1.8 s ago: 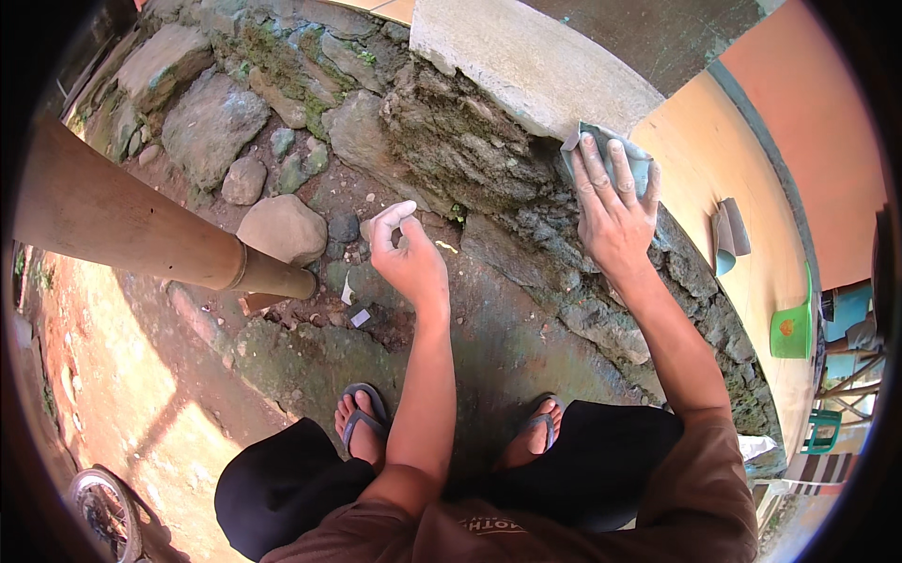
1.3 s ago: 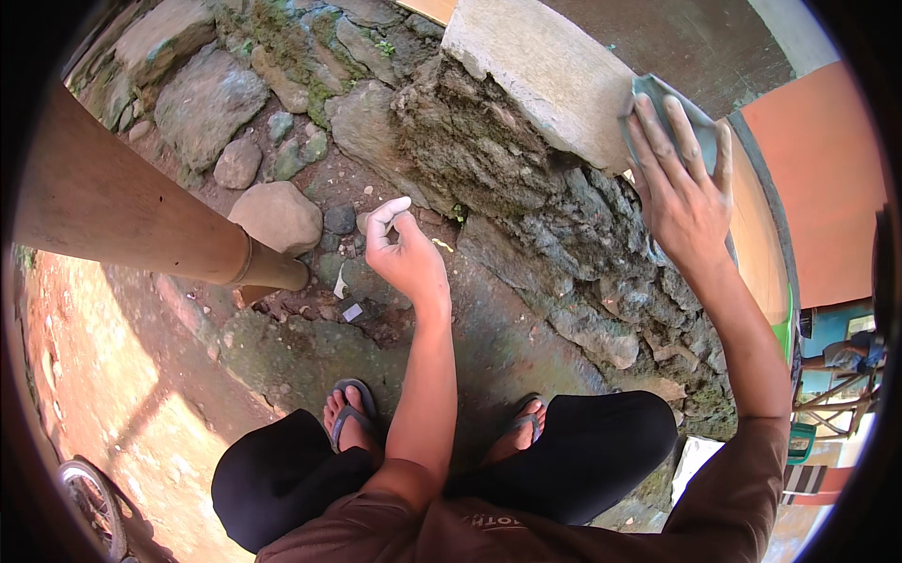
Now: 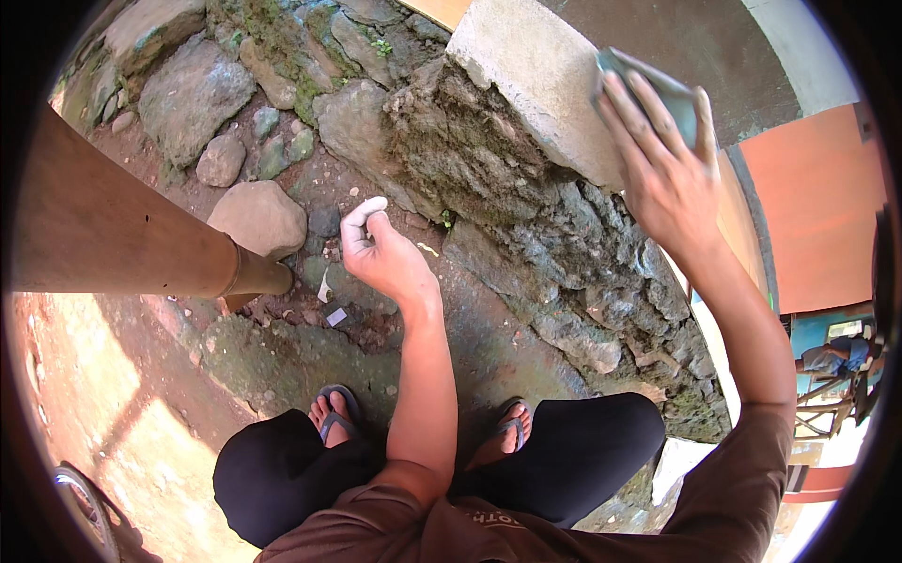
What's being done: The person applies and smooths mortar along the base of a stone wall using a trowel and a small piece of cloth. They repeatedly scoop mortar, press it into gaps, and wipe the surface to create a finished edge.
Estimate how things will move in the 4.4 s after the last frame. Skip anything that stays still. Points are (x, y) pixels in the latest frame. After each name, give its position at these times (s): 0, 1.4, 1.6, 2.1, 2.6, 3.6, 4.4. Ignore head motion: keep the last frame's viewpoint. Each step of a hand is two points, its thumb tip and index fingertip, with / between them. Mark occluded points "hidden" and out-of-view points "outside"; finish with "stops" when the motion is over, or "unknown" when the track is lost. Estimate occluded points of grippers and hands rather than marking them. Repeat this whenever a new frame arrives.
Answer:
folded blue-grey sandpaper piece: (651, 99) (571, 22) (653, 119) (580, 31) (574, 30) (665, 158) (591, 71)
left hand: (375, 214)/(382, 202) (355, 210)/(361, 197) (378, 204)/(385, 189) (355, 212)/(362, 197) (334, 217)/(339, 202) (385, 207)/(391, 196) (369, 213)/(375, 200)
right hand: (634, 149)/(602, 93) (551, 68)/(530, 12) (634, 159)/(610, 109) (557, 75)/(526, 24) (540, 58)/(506, 13) (649, 199)/(635, 143) (573, 120)/(553, 67)

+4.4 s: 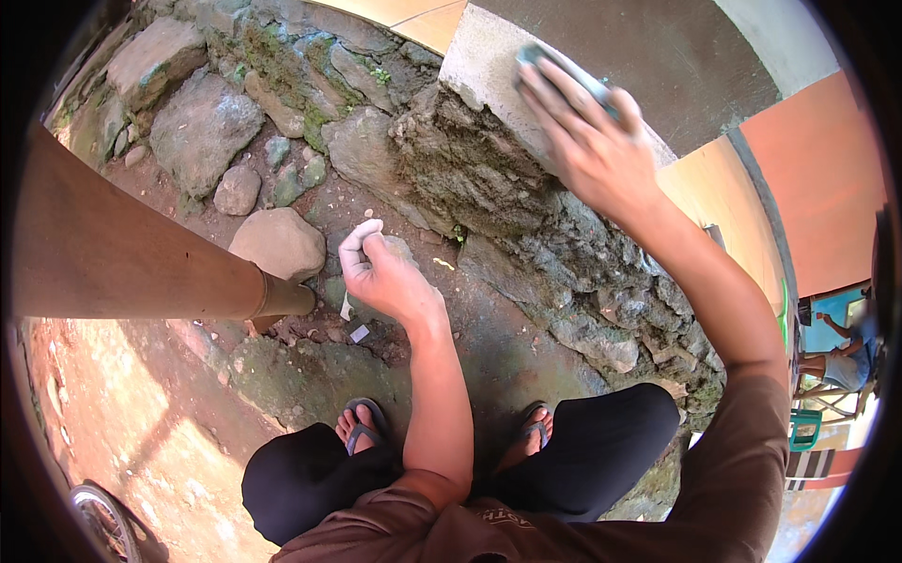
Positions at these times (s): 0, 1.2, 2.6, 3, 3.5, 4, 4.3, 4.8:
folded blue-grey sandpaper piece: (568, 82) (517, 29) (575, 111) (510, 68) (532, 91) (555, 126) (509, 73) outside
left hand: (375, 237)/(380, 224) (435, 214)/(441, 203) (417, 227)/(419, 214) (384, 219)/(383, 206) (377, 223)/(376, 210) (423, 218)/(427, 206) (463, 218)/(463, 204) (446, 210)/(443, 201)
right hand: (557, 131)/(532, 83) (507, 70)/(471, 29) (567, 151)/(533, 111) (506, 117)/(482, 73) (522, 132)/(494, 95) (541, 170)/(515, 128) (502, 115)/(471, 77) (480, 46)/outside

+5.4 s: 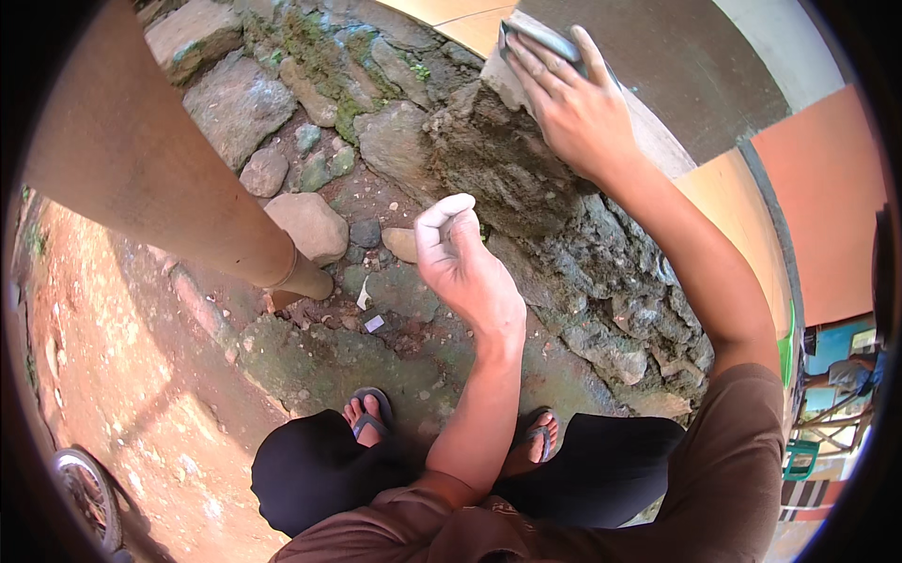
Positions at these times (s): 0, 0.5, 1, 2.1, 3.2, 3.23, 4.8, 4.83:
folded blue-grey sandpaper piece: (545, 42) (554, 49) (579, 59) (629, 102) (652, 160) (633, 147) (584, 295) (585, 296)
left hand: (458, 213)/(463, 202) (454, 218)/(456, 206) (397, 225)/(397, 208) (365, 207)/(367, 194) (397, 213)/(399, 199) (393, 215)/(395, 200) (583, 285)/(581, 257) (587, 287)/(584, 258)
right hand: (544, 102)/(518, 57) (551, 101)/(530, 58) (549, 103)/(541, 56) (610, 144)/(589, 102) (626, 191)/(613, 152) (609, 175)/(595, 136) (610, 264)/(586, 276) (610, 265)/(586, 276)

